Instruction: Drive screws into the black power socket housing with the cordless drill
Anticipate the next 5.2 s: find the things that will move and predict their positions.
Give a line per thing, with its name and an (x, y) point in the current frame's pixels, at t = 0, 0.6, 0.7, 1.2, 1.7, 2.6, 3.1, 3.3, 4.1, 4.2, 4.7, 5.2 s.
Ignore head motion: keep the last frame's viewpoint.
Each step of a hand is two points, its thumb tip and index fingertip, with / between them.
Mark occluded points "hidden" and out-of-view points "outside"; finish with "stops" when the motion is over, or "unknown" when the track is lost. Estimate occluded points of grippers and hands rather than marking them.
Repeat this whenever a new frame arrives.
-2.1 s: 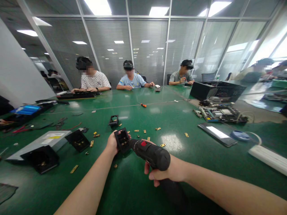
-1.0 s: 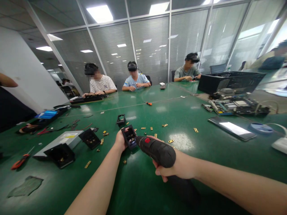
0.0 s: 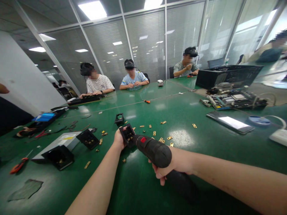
black cordless drill: (159, 155) (160, 155) (160, 155) (161, 153) (161, 154) (163, 149) stops
right hand: (158, 181)/(151, 164) (156, 182)/(152, 166) (156, 180)/(152, 166) (157, 180)/(152, 165) (157, 180)/(151, 165) (162, 178)/(153, 167) (163, 174)/(156, 166) stops

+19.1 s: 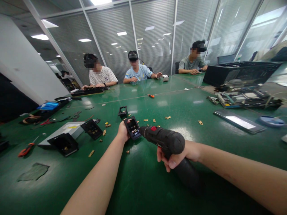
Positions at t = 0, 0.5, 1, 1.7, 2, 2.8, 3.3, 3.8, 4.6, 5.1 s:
right hand: (171, 171)/(160, 162) (171, 171)/(160, 161) (171, 171)/(160, 161) (172, 171)/(160, 162) (171, 171)/(161, 161) (171, 170)/(160, 161) (165, 160)/(155, 132) (164, 161)/(155, 122) (162, 168)/(152, 128) (162, 173)/(154, 150)

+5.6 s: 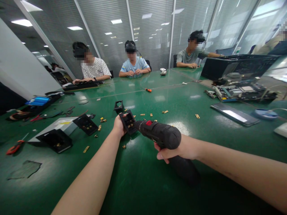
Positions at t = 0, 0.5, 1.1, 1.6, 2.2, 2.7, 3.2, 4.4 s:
right hand: (158, 162)/(153, 146) (159, 160)/(156, 147) (158, 160)/(150, 145) (158, 161)/(152, 145) (157, 162)/(150, 144) (156, 163)/(157, 150) stops

